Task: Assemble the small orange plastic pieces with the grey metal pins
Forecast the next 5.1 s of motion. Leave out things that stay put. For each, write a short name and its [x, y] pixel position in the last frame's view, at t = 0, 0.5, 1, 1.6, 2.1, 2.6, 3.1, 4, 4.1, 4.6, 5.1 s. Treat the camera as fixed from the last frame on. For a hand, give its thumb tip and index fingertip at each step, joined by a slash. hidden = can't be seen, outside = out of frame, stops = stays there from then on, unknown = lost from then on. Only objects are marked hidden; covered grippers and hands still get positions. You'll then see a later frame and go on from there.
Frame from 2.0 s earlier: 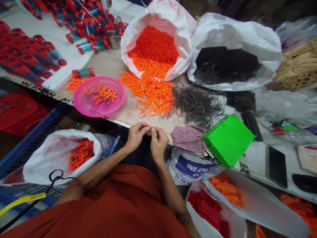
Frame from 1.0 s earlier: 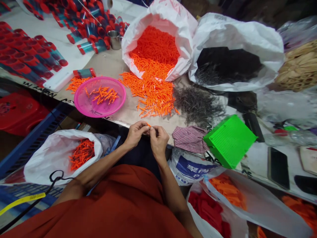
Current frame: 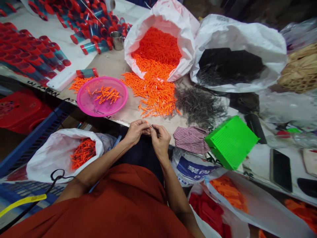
small orange plastic piece: [150, 125] [149, 124] [151, 125] [150, 124] [150, 124] [150, 125] [151, 123] [153, 133] stops
left hand: [151, 124]/[148, 126] [150, 124]/[149, 125] [151, 124]/[150, 125] [151, 124]/[150, 125] [151, 124]/[150, 125] [151, 124]/[149, 125] [150, 121]/[150, 122] [155, 127]/[152, 131] stops
right hand: [152, 128]/[150, 127] [153, 127]/[150, 127] [154, 127]/[151, 127] [153, 127]/[150, 128] [153, 128]/[151, 127] [153, 129]/[150, 128] [156, 127]/[156, 125] [156, 133]/[152, 130] [155, 133]/[152, 131] [157, 133]/[153, 131] [161, 131]/[159, 123]

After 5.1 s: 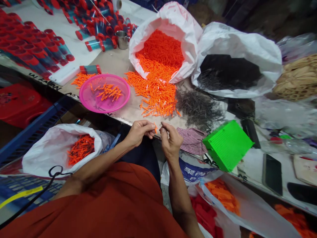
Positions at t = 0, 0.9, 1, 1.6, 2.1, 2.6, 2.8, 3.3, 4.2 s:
right hand: [162, 129]/[160, 122] [158, 131]/[155, 129] [158, 131]/[155, 129] [157, 131]/[155, 128] [158, 129]/[155, 131] stops

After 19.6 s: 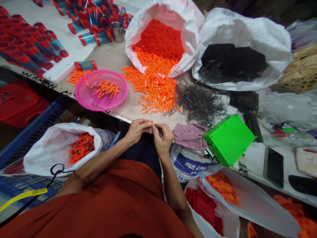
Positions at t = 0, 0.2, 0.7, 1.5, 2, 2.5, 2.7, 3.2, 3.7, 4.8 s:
small orange plastic piece: [151, 123] [151, 123] [151, 123] [153, 127] [153, 129] [151, 130] [152, 129] [151, 126] stops

